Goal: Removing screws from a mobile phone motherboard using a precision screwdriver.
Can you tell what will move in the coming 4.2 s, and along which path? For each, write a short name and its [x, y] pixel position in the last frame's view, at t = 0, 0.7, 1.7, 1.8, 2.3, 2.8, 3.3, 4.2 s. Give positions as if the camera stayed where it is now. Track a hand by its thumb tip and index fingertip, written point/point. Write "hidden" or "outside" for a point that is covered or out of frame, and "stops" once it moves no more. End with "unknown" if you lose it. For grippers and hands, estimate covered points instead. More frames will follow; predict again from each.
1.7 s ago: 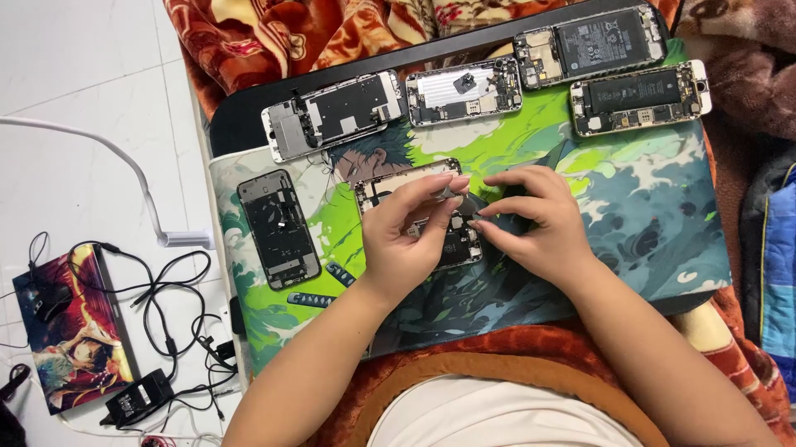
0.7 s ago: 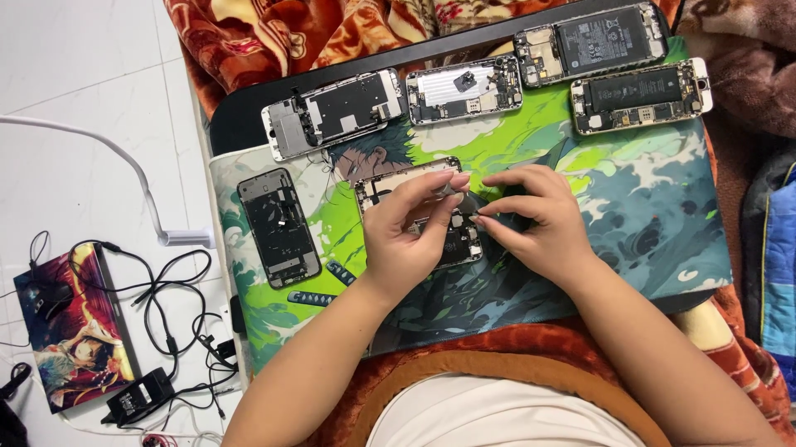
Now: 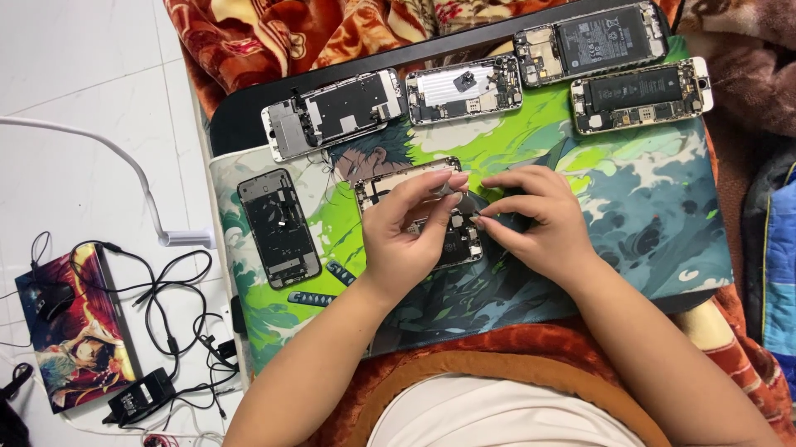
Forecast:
gray precision screwdriver: [450, 195] [469, 221] [480, 241] [480, 242] [480, 247] [479, 252] [396, 204] [385, 220]
left hand: [456, 196]/[451, 170] [471, 216]/[485, 198] [483, 227]/[501, 216] [502, 239]/[504, 231] [495, 238]/[510, 238] [486, 233]/[504, 235] [386, 196]/[384, 179] [381, 212]/[378, 200]
right hand: [481, 214]/[482, 214] [466, 257]/[490, 213] [469, 256]/[489, 220] [474, 253]/[492, 223] [473, 249]/[492, 227] [468, 255]/[492, 225] [461, 264]/[482, 222] [448, 261]/[443, 203]

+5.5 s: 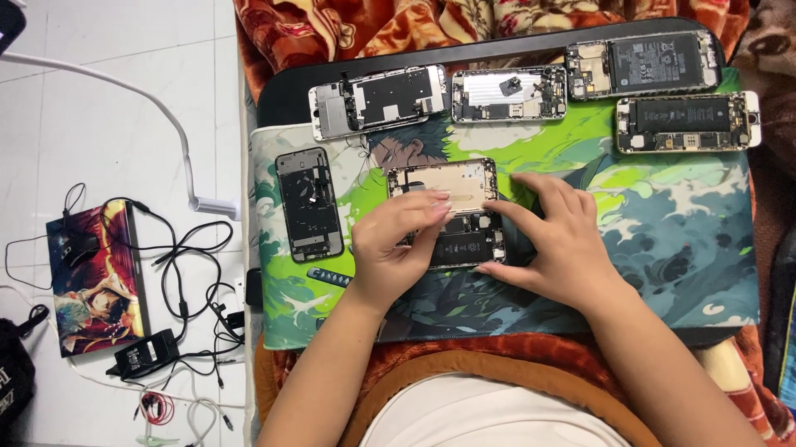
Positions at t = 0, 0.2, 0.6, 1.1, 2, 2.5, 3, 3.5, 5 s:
gray precision screwdriver: [445, 216] [442, 219] [440, 219] [443, 215] [458, 209] [464, 212] [462, 221] [452, 207] [463, 211]
left hand: [448, 211]/[450, 208] [456, 217]/[447, 212] [439, 233]/[453, 204] [448, 217]/[443, 189] [463, 214]/[453, 182] [469, 218]/[478, 190] [452, 243]/[483, 212] [454, 209]/[449, 184] [468, 218]/[470, 190]
right hand: [482, 264]/[488, 204] [482, 264]/[488, 203] [481, 264]/[487, 203] [482, 265]/[490, 202] [509, 220]/[507, 221] [506, 225]/[505, 224] [506, 223]/[505, 223] [505, 226]/[503, 225] [499, 228]/[496, 225]

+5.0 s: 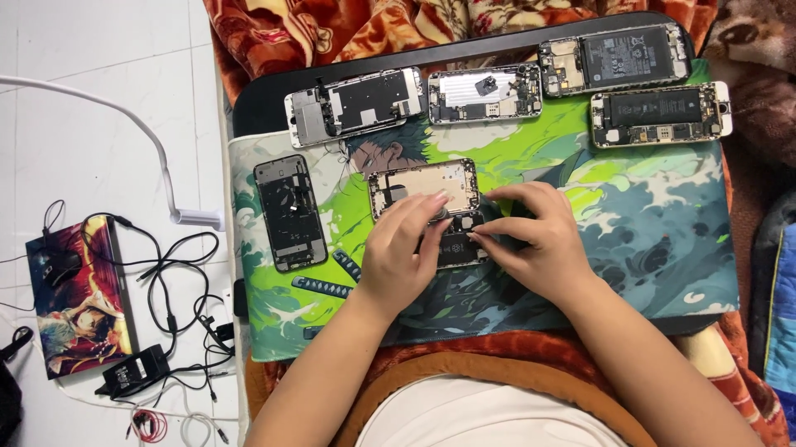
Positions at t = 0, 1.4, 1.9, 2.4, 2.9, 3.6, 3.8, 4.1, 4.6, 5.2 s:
gray precision screwdriver: [442, 214] [461, 224] [461, 226] [461, 228] [455, 222] [458, 225] [457, 224] [438, 224] [454, 231] [463, 230]
left hand: [448, 220]/[447, 193] [459, 229]/[468, 205] [447, 255]/[479, 226] [462, 230]/[468, 210] [462, 228]/[464, 204] [467, 231]/[457, 206] [470, 232]/[456, 207] [455, 228]/[436, 206] [461, 234]/[461, 211] [469, 237]/[473, 214]
right hand: [480, 229]/[477, 226] [492, 219]/[489, 218] [492, 221]/[489, 220] [486, 226]/[482, 225] [483, 226]/[478, 227] [483, 228]/[479, 228] [482, 227]/[476, 227] [489, 222]/[484, 221] [500, 212]/[493, 214] [490, 224]/[491, 223]

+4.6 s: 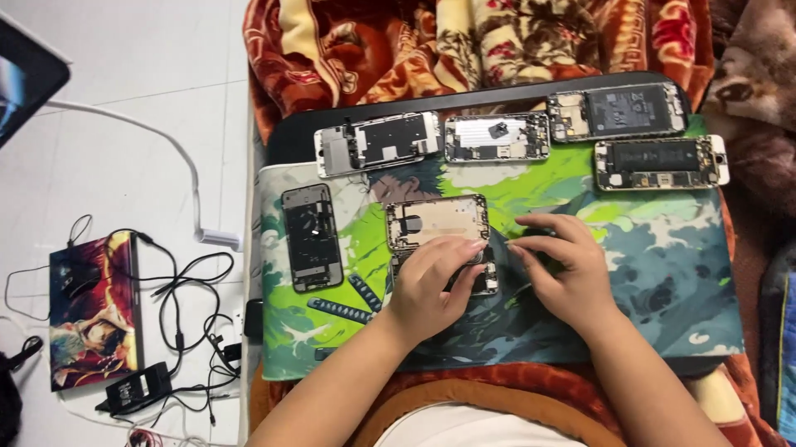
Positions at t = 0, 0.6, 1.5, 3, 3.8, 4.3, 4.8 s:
gray precision screwdriver: [476, 257] [484, 257] [488, 259] [480, 259] [493, 280] [495, 289] [493, 290]
left hand: [482, 260]/[484, 238] [489, 264]/[494, 242] [489, 263]/[498, 245] [486, 264]/[483, 244] [494, 282]/[505, 265] [482, 310]/[513, 293] [480, 309]/[517, 293]
right hand: [516, 243]/[510, 245] [507, 253]/[508, 253] [506, 253]/[505, 253] [496, 261]/[491, 261] [502, 256]/[502, 257] stops

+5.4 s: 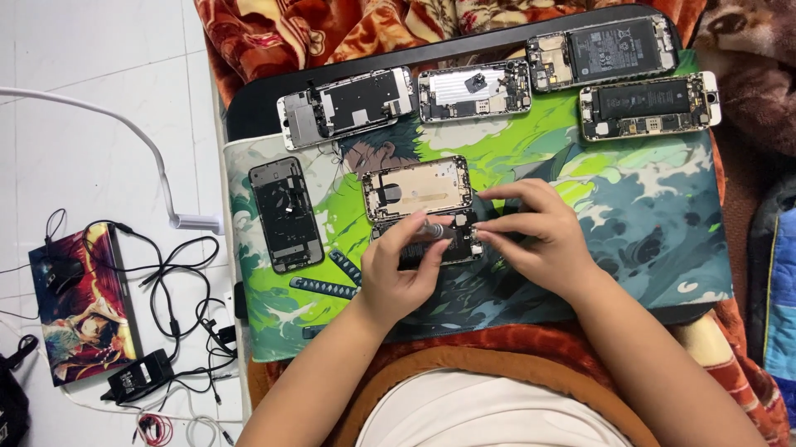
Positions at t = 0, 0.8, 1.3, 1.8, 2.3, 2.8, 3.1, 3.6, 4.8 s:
gray precision screwdriver: [442, 232] [454, 237] [472, 242] [473, 241] [474, 240] [445, 236] [434, 224] [436, 228] [442, 253]
left hand: [447, 239]/[426, 209] [464, 240]/[457, 218] [472, 244]/[482, 225] [474, 262]/[500, 239] [465, 278]/[498, 255] [460, 242]/[448, 217] [445, 233]/[418, 203] [445, 234]/[415, 206] [453, 258]/[409, 232]
right hand: [483, 226]/[478, 226] [495, 205]/[496, 215] [498, 205]/[502, 218] [493, 221]/[495, 221] [490, 223]/[493, 226] [487, 217]/[488, 221] [477, 226]/[479, 228] [471, 230]/[471, 231] [473, 250]/[479, 262]

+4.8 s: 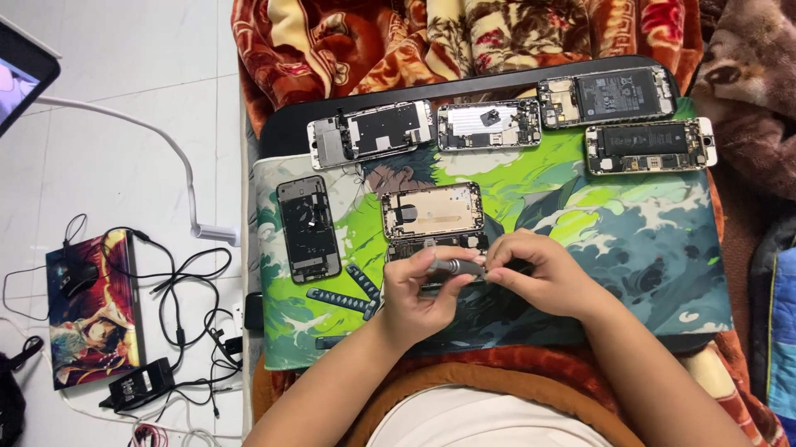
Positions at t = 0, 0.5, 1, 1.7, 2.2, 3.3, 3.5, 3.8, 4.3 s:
gray precision screwdriver: [463, 267] [449, 252] [445, 244] [471, 239] [477, 241] [485, 244] [483, 245] hidden hidden
left hand: [472, 273]/[433, 246] [459, 257]/[420, 232] [454, 250]/[414, 227] [478, 244]/[467, 218] [484, 247]/[482, 225] [483, 249]/[496, 227] [489, 251]/[486, 229] [492, 251]/[492, 230] [497, 243]/[506, 223]
right hand: [488, 269]/[494, 280] [498, 252]/[492, 256] [492, 252]/[492, 250] [512, 227]/[510, 227] [503, 237]/[503, 238] [504, 242]/[503, 245] [504, 246]/[501, 248] [502, 254]/[504, 247] [501, 245]/[505, 248]

